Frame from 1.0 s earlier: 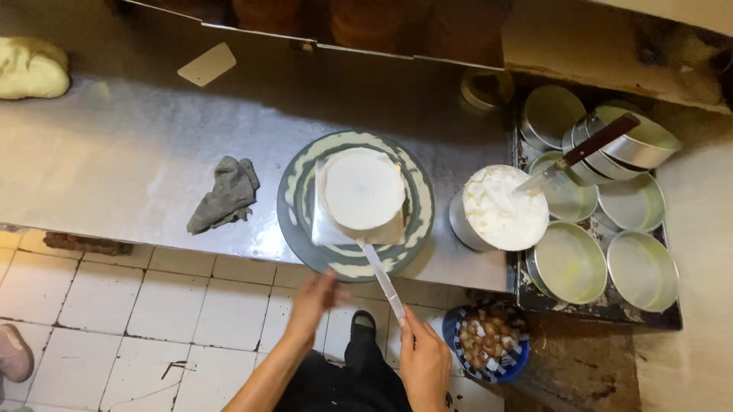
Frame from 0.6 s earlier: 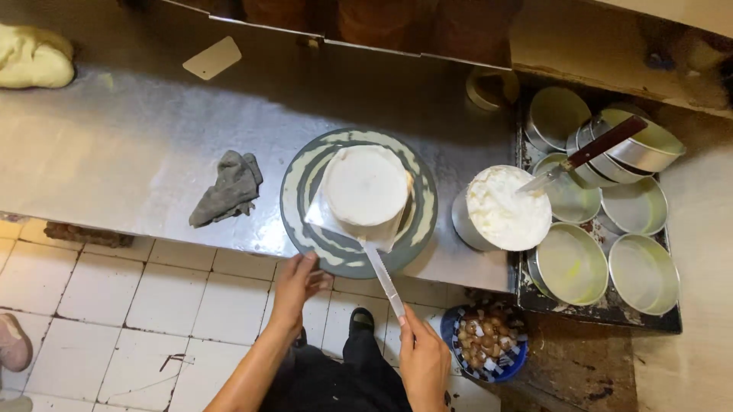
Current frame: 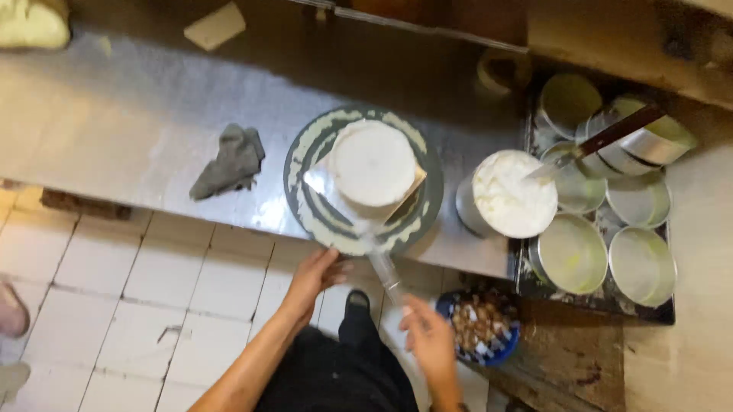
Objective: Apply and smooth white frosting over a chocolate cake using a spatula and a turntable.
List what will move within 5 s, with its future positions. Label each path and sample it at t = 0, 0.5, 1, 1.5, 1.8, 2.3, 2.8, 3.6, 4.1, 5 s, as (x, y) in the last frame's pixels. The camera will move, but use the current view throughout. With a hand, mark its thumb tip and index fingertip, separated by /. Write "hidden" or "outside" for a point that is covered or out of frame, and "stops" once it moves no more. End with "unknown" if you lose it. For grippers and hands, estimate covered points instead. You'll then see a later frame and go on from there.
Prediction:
long metal icing spatula with black handle: (392, 283) (507, 297) (504, 285) (461, 308) (492, 304) (488, 283) (442, 219) (414, 234) (486, 288) (475, 262)
round grey-green turntable with worn paint: (363, 182) (369, 191) (374, 188) (368, 196) (365, 193) (364, 194) (364, 195) (361, 193) (364, 189) (368, 198)
white frosted cake on square foil board: (372, 167) (380, 175) (389, 173) (376, 183) (371, 182) (369, 179) (371, 181) (368, 180) (366, 178) (374, 186)
left hand: (334, 254)/(346, 256) (343, 256)/(346, 258) (359, 258)/(368, 261) (302, 225)/(315, 225) (308, 235)/(321, 236) (300, 220)/(302, 212) (310, 237)/(317, 232) (315, 240)/(322, 237) (296, 239)/(314, 245) (306, 231)/(305, 216)
right hand: (411, 315)/(411, 299) (512, 321)/(519, 351) (492, 321)/(507, 298) (467, 336)/(466, 327) (481, 335)/(493, 321) (483, 327)/(490, 291) (453, 277)/(448, 233) (422, 271)/(419, 232) (491, 316)/(496, 294) (478, 316)/(484, 278)

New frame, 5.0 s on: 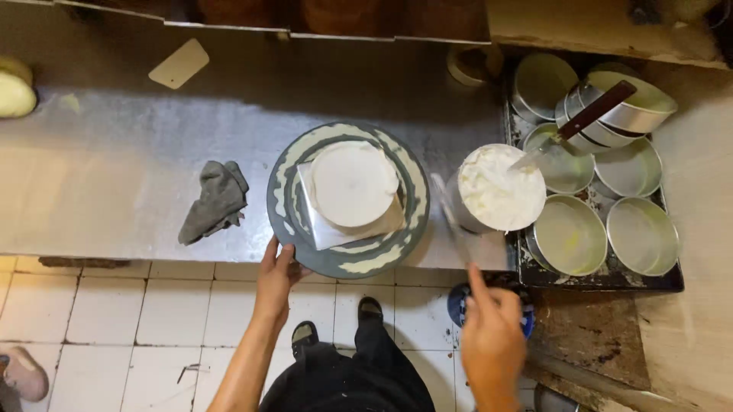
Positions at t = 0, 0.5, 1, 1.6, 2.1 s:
long metal icing spatula with black handle: (464, 252) (419, 223) (399, 217) (510, 284) (508, 261)
round grey-green turntable with worn paint: (348, 201) (346, 199) (347, 198) (347, 194) (332, 193)
white frosted cake on square foil board: (353, 188) (351, 186) (351, 184) (349, 182) (332, 180)
left hand: (290, 247)/(287, 231) (295, 256)/(296, 240) (300, 258)/(303, 244) (265, 274)/(275, 265) (296, 261)/(313, 259)
right hand: (474, 305)/(475, 267) (430, 276)/(428, 235) (411, 275)/(407, 234) (506, 307)/(509, 286) (504, 311)/(510, 270)

